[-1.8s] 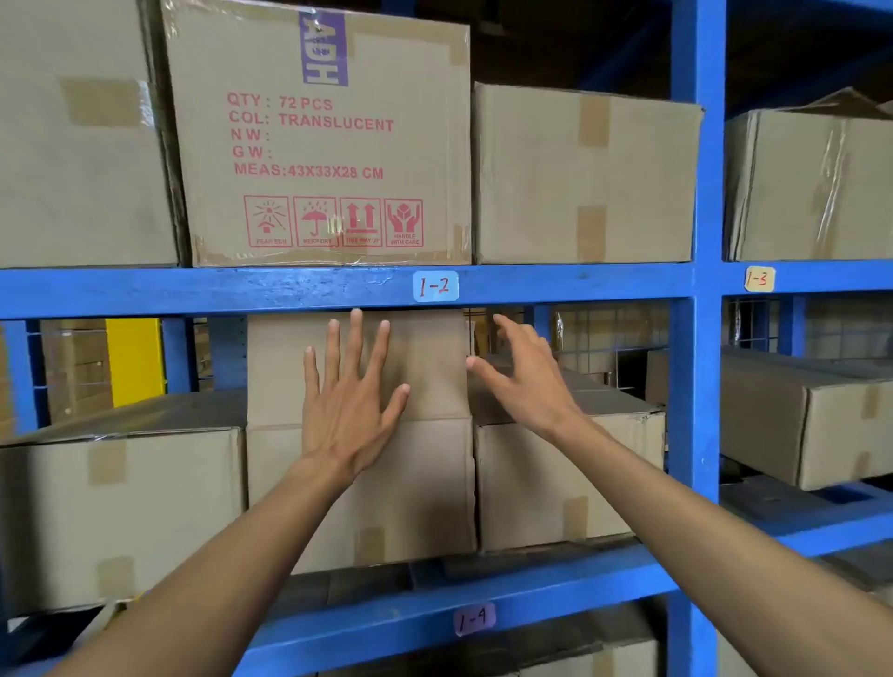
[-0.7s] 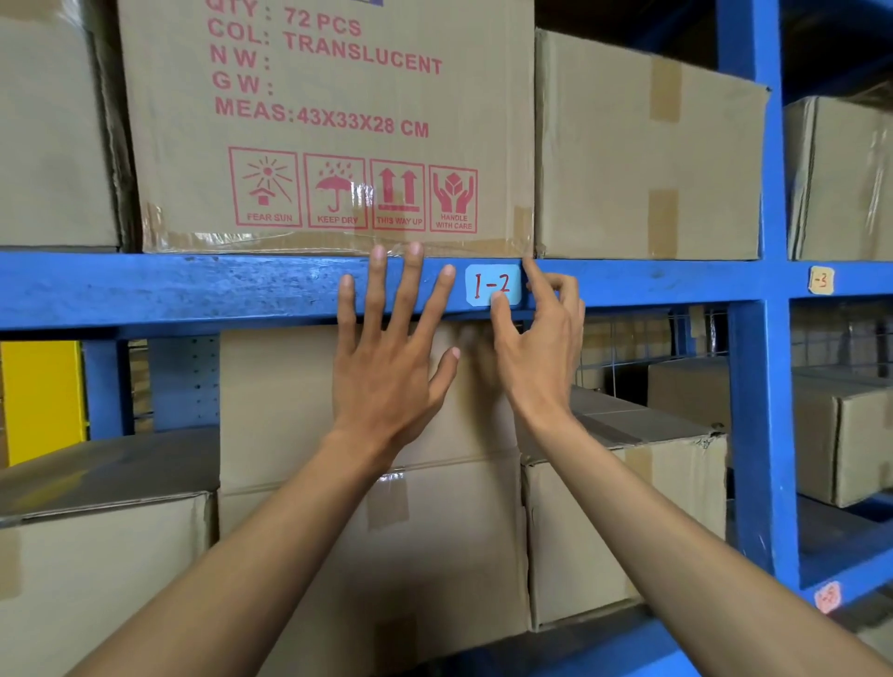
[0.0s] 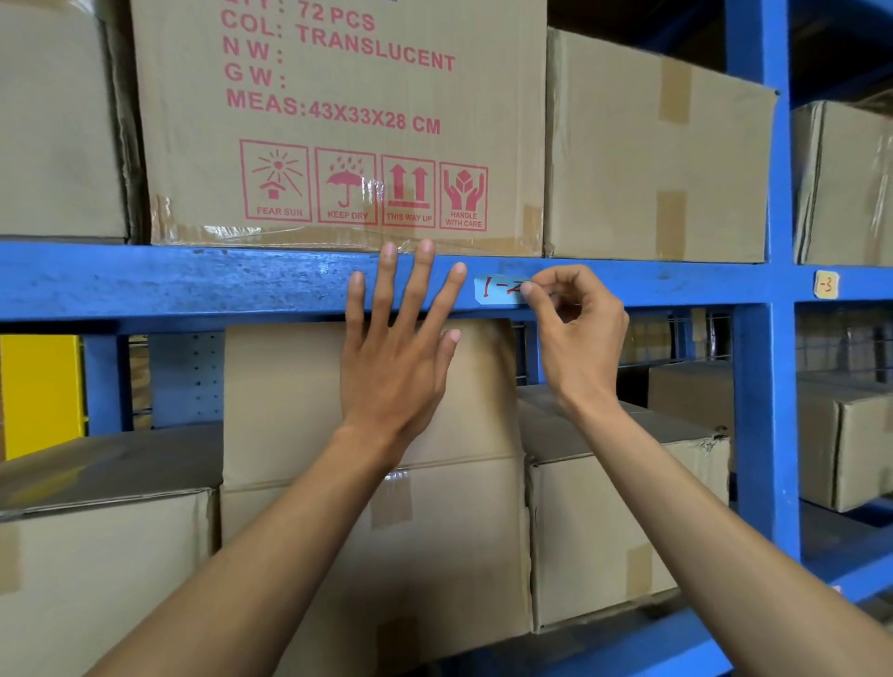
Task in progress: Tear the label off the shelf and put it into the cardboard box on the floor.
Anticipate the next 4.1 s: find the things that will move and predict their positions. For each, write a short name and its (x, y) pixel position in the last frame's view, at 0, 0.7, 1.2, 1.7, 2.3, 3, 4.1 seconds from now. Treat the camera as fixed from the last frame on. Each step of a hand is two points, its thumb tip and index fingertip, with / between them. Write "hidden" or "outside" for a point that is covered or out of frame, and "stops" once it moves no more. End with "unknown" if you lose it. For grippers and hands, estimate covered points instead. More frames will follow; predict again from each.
light blue 1-2 label: (502, 290) (644, 387) (780, 591) outside outside outside outside
left hand: (447, 324)/(450, 261) (526, 376)/(524, 319) (707, 632)/(683, 571) outside/(684, 622) outside outside outside
right hand: (528, 284)/(533, 288) (666, 388)/(669, 385) (820, 607)/(813, 592) outside outside outside outside

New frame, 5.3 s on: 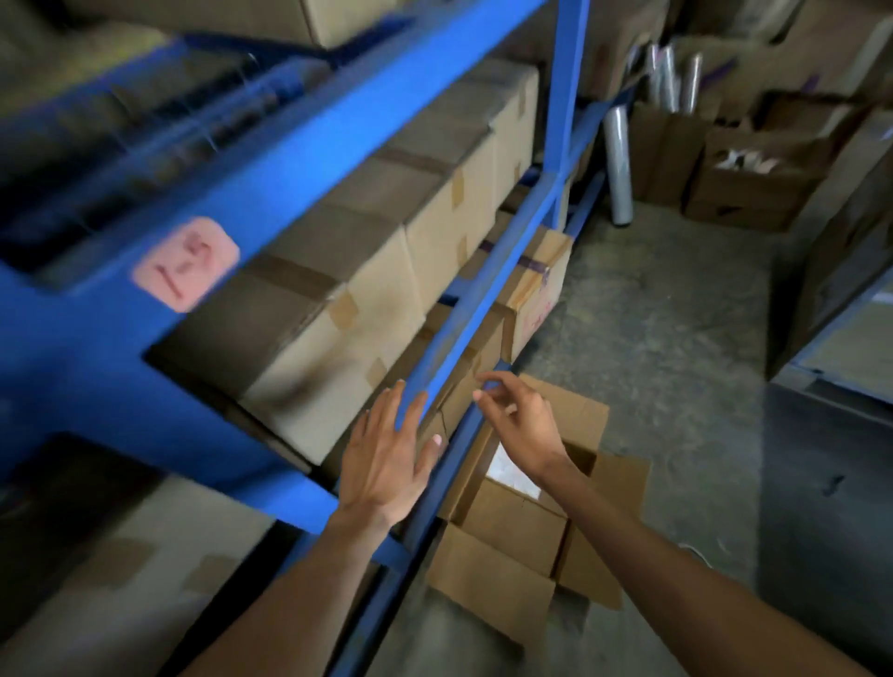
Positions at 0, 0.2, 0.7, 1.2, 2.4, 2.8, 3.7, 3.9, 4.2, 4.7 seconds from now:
purple 1-4 label: hidden hidden hidden hidden outside outside (510, 487) (521, 493) (526, 488) (531, 476)
left hand: (435, 433)/(420, 391) (376, 420)/(360, 378) (8, 667)/(5, 556) unknown
right hand: (475, 392)/(475, 381) (432, 364)/(431, 349) (50, 537)/(67, 469) unknown

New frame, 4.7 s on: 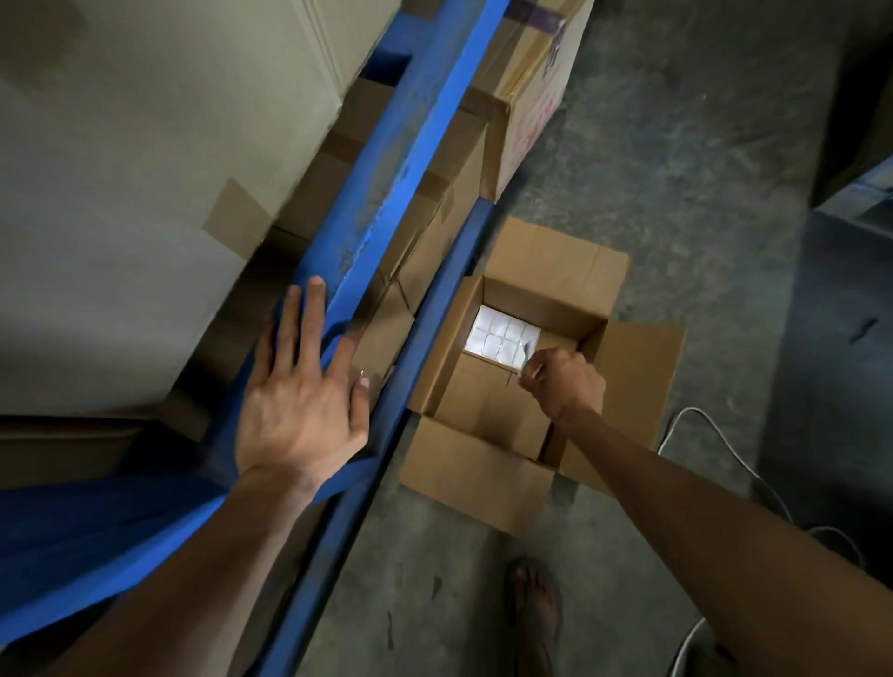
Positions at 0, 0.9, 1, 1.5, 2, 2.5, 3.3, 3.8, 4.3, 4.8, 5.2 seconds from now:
purple 1-4 label: (526, 356) (453, 412) stops
pink 1-5 label: hidden hidden hidden hidden hidden hidden hidden (538, 396) (537, 409) (524, 388) (518, 371)
left hand: (348, 375)/(331, 344) (371, 382)/(351, 312) (378, 391)/(358, 313) unknown
right hand: (523, 373)/(524, 372) (489, 361)/(481, 364) (476, 360)/(469, 353) unknown

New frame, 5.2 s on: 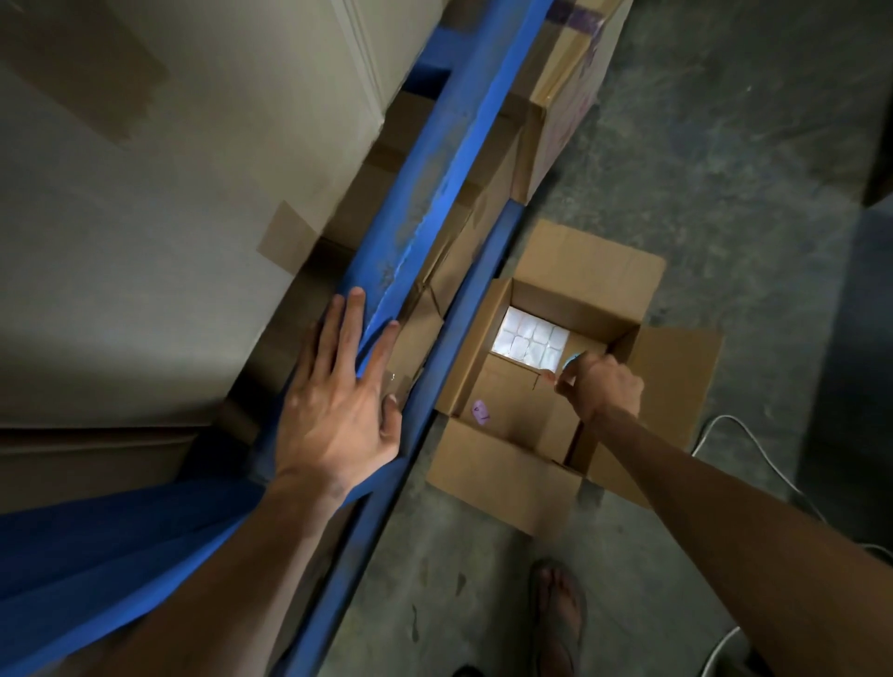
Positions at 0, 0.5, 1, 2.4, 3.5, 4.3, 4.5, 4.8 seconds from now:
pink 1-5 label: (548, 378) (496, 403) stops
left hand: (381, 396)/(380, 324) (383, 396)/(380, 323) (418, 406)/(398, 314) unknown
right hand: (556, 380)/(571, 372) (556, 374)/(558, 372) (503, 372)/(503, 354) unknown

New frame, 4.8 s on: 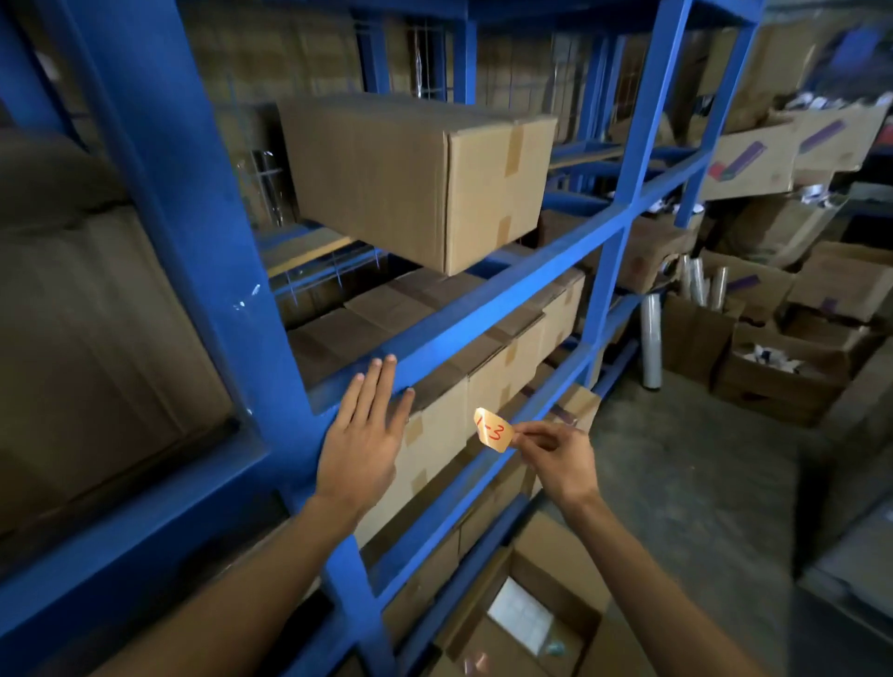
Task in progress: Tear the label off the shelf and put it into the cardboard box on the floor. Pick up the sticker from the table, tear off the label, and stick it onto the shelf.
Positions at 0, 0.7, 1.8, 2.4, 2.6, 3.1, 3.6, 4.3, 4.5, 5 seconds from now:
pale orange 1-3 label: (493, 430) (525, 631) outside outside outside outside hidden hidden hidden hidden
left hand: (372, 438)/(395, 387) (440, 565)/(450, 525) (442, 571)/(447, 537) (449, 578)/(455, 533) (458, 592)/(463, 541) (622, 648)/(624, 590) outside unknown
right hand: (516, 442)/(511, 434) (547, 613)/(537, 605) (536, 612)/(536, 616) (507, 596)/(507, 596) (512, 586)/(525, 575) outside unknown

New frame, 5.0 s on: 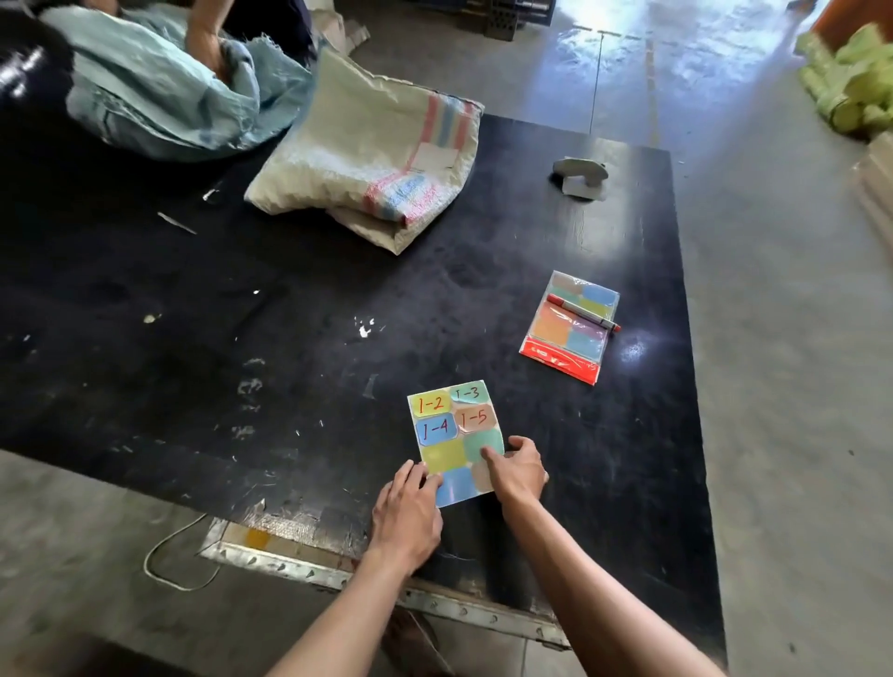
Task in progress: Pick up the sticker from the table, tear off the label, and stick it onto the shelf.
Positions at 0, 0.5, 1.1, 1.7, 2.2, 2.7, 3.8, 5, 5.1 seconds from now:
multicolored sticker sheet: (458, 441) (457, 438) (191, 448) hidden hidden hidden hidden hidden hidden
brown 1-5 sticker: (474, 417) (470, 413) (197, 406) hidden hidden hidden hidden hidden hidden
left hand: (435, 499)/(440, 465) (430, 515)/(430, 467) (74, 460)/(116, 443) unknown
right hand: (487, 446)/(509, 442) (472, 422)/(474, 429) (199, 411)/(205, 426) unknown

